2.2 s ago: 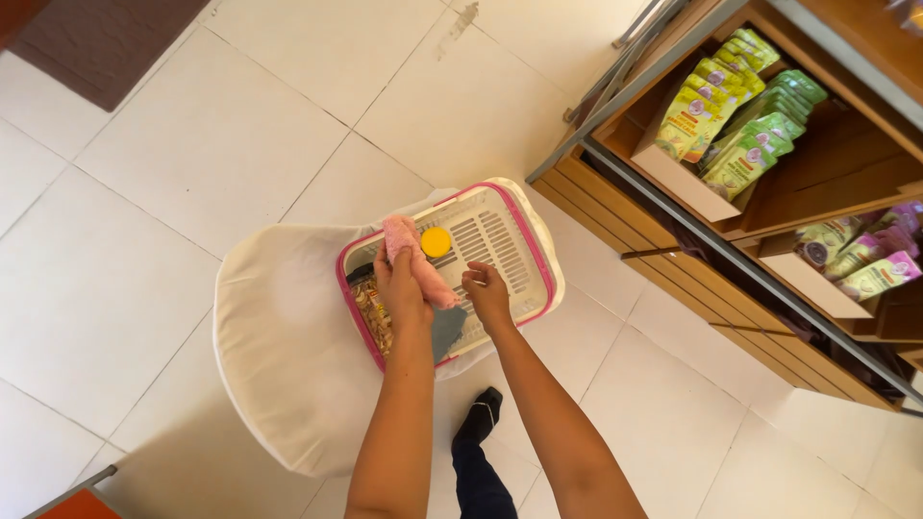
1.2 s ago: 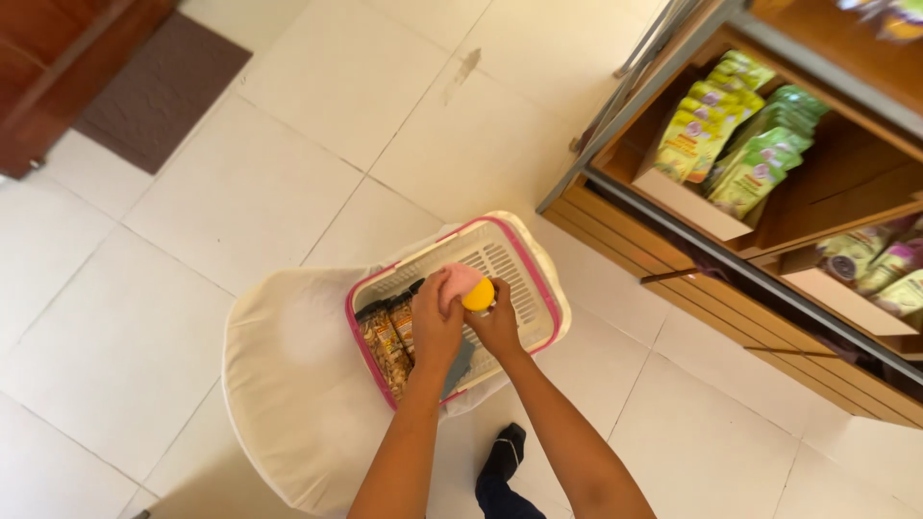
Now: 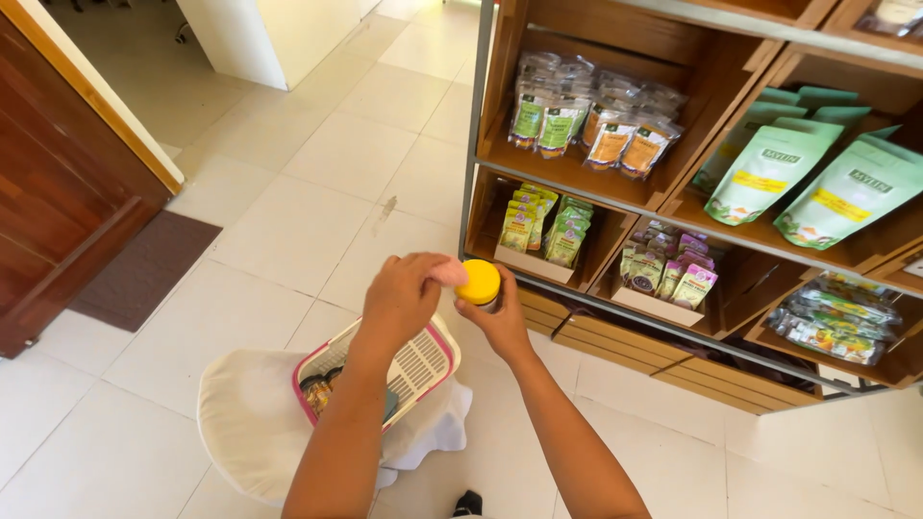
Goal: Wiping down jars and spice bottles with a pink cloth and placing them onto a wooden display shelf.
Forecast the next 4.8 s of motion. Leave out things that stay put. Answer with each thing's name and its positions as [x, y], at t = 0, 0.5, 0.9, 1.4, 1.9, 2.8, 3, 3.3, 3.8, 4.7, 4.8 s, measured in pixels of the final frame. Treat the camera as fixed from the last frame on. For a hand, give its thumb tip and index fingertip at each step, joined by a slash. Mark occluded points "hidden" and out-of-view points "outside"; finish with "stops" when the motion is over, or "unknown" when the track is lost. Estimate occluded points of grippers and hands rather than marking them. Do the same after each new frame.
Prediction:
pink cloth: [448, 272] [462, 226] [429, 136] [423, 131] [451, 146] [533, 105] [544, 121] [546, 129] [525, 128] [520, 85] [529, 103]
yellow-lidded chili flakes jar: [479, 287] [497, 249] [466, 147] [432, 117] [472, 126] [572, 117] [570, 114] [565, 104] [563, 120] [548, 123] [552, 108]
left hand: [433, 284]/[450, 263] [449, 248]/[460, 216] [420, 164]/[426, 129] [406, 151]/[424, 128] [429, 161]/[449, 142] [509, 131]/[535, 96] [520, 141]/[549, 117] [520, 149]/[553, 128] [503, 145]/[530, 120] [500, 102]/[525, 68] [501, 128]/[530, 98]
right hand: [449, 303]/[483, 266] [470, 266]/[501, 236] [491, 163]/[481, 162] [469, 140]/[457, 144] [526, 128]/[482, 136] [595, 130]/[561, 126] [578, 139]/[559, 131] [581, 124]/[560, 124] [549, 152]/[565, 130] [568, 137]/[547, 134] [574, 124]/[553, 125]

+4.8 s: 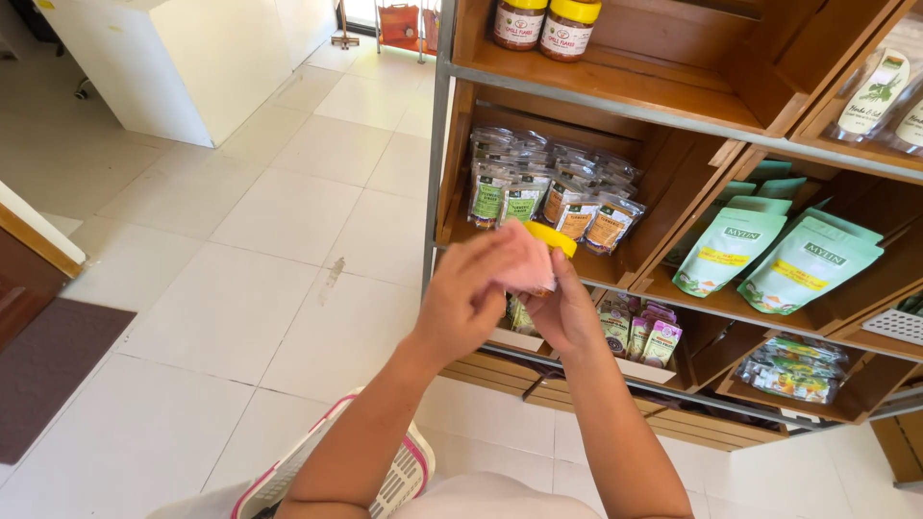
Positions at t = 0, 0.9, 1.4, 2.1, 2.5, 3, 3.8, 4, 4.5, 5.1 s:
pink cloth: [522, 259] [413, 285] [498, 21] outside outside outside [424, 262] [412, 311] [411, 408] [344, 511]
yellow-lidded chili flakes jar: [545, 254] [501, 223] [564, 16] outside outside outside outside outside outside hidden
left hand: [489, 284]/[524, 256] [409, 268]/[423, 235] [517, 68]/[518, 38] [515, 17]/outside [513, 21]/outside [514, 35]/outside [423, 263]/[417, 218] [407, 323]/[407, 279] [412, 439]/[395, 397] outside
right hand: [562, 251]/[535, 245] [475, 241]/[508, 202] [548, 54]/outside [535, 19]/outside [537, 11]/outside outside [445, 249]/[444, 234] [434, 305]/[423, 299] [428, 413]/[420, 378] [365, 509]/[371, 475]

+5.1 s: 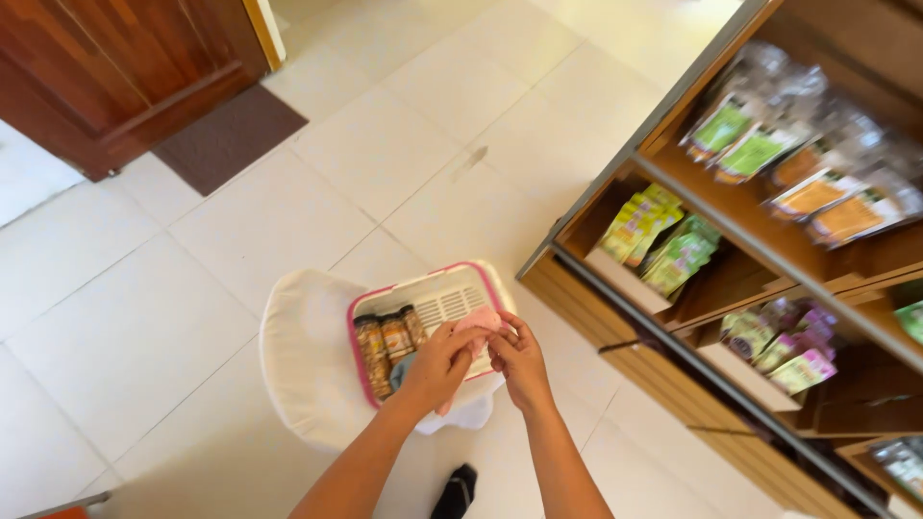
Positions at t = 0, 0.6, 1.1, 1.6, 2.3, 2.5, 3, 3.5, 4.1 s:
pink cloth: [476, 329] [358, 313] [351, 316] [359, 321] [491, 321] [554, 313] [810, 463] [805, 472] [835, 239]
grey-blue cloth: [402, 373] [403, 350] [427, 360] [427, 360] [427, 360] [427, 360] [427, 360] [427, 360] hidden
tall black-capped bottle of garlic flakes: hidden hidden hidden [419, 336] [526, 322] [562, 329] [765, 351] [833, 370] [760, 242]
left hand: [469, 354]/[490, 337] [356, 307]/[367, 294] [348, 308]/[357, 292] [359, 313]/[367, 295] [473, 356]/[497, 341] [551, 345]/[555, 288] [739, 480]/[823, 479] [743, 474]/[816, 491] [765, 265]/[849, 255]
right hand: [489, 338]/[500, 315] [412, 334]/[418, 325] [380, 369]/[392, 351] [393, 359]/[417, 350] [540, 346]/[537, 319] [578, 362]/[575, 324] [795, 389]/[748, 355] [844, 403]/[818, 355] [802, 265]/[768, 242]

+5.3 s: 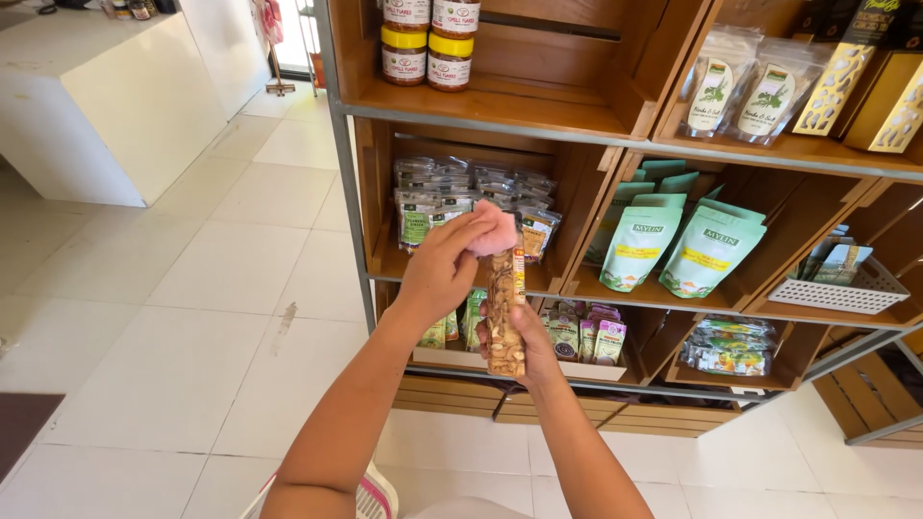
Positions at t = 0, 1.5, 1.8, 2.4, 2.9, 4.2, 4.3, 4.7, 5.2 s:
pink cloth: [490, 229] [488, 336] [484, 270] [498, 281] [470, 253] [374, 289] [372, 273] [411, 200] [492, 188]
tall black-capped bottle of garlic flakes: [506, 298] [522, 283] [501, 300] [509, 282] [484, 303] [441, 296] [438, 301] [459, 286] [624, 91]
left hand: [467, 254]/[496, 226] [456, 352]/[496, 347] [458, 300]/[493, 279] [466, 306]/[501, 284] [445, 278]/[474, 250] [366, 308]/[378, 273] [353, 297]/[370, 264] [384, 221]/[415, 196] [491, 185]/[493, 143]
right hand: [521, 307]/[495, 294] [541, 287]/[515, 286] [517, 300]/[490, 289] [510, 297]/[506, 271] [484, 309]/[480, 290] [427, 319]/[439, 284] [422, 328]/[439, 286] [444, 315]/[453, 275] [593, 127]/[617, 88]

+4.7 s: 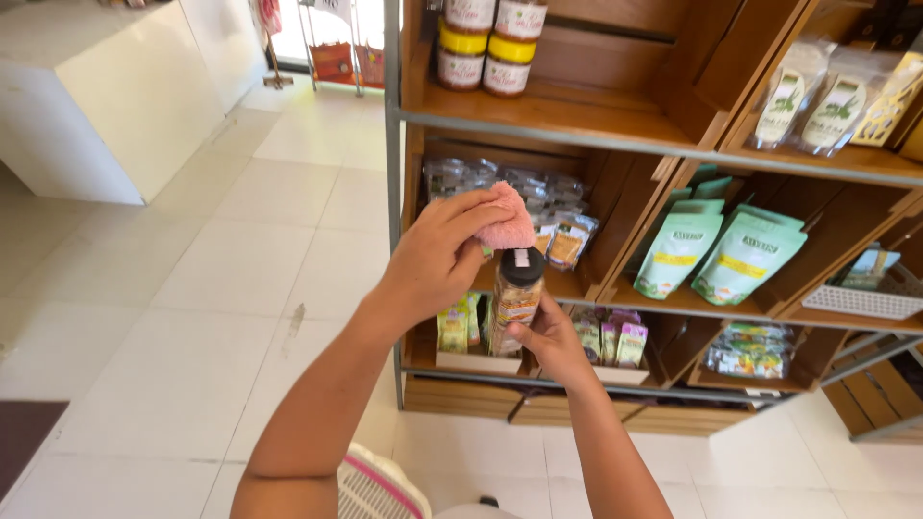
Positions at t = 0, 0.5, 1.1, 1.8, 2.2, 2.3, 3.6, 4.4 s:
pink cloth: [505, 219] [567, 202] [564, 75] [568, 60] [587, 44] [590, 62] [385, 462] outside
tall black-capped bottle of garlic flakes: [516, 300] [714, 104] outside outside outside [581, 20] [581, 20] hidden
left hand: [472, 241]/[510, 215] [567, 199]/[568, 155] [566, 83]/[572, 47] [564, 66]/[567, 48] [575, 64]/[593, 28] [578, 80]/[599, 39] [384, 473]/[366, 429] outside
right hand: [503, 331]/[511, 289] [683, 142]/[703, 101] [599, 18]/outside [576, 3]/outside [568, 20]/outside [585, 21]/outside [416, 427]/[409, 396] outside

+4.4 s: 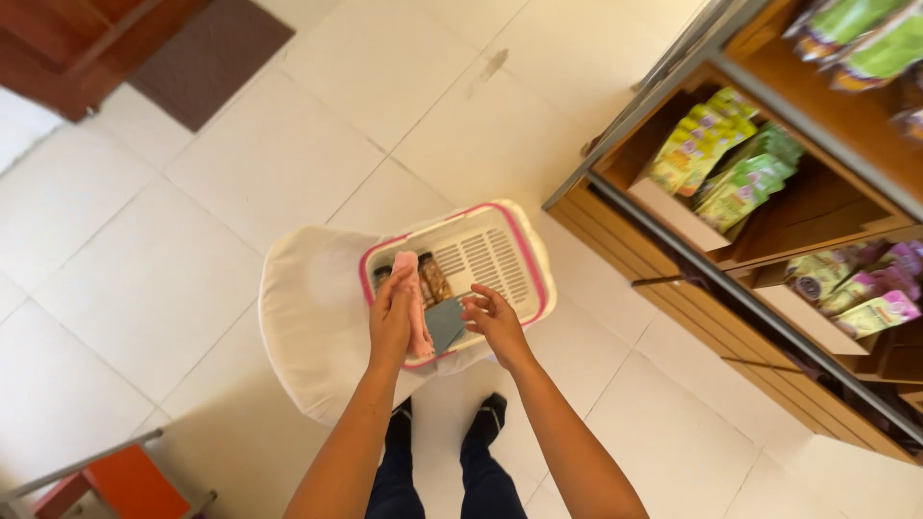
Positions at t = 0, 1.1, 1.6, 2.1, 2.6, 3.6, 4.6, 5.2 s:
pink cloth: [410, 296] [382, 293] [391, 276] [497, 308] [756, 431] outside outside outside
tall black-capped bottle of orange granules: [436, 278] [433, 273] [435, 285] [513, 324] [685, 381] [864, 407] [884, 281] [881, 299]
left hand: [406, 296]/[412, 267] [379, 299]/[382, 271] [392, 301]/[388, 262] [476, 345]/[514, 321] [697, 455]/[775, 440] outside [863, 350]/outside outside
right hand: [469, 306]/[475, 287] [417, 308]/[428, 298] [422, 301]/[448, 280] [491, 334]/[527, 315] [641, 400]/[696, 381] outside/[893, 364] outside/[908, 272] outside

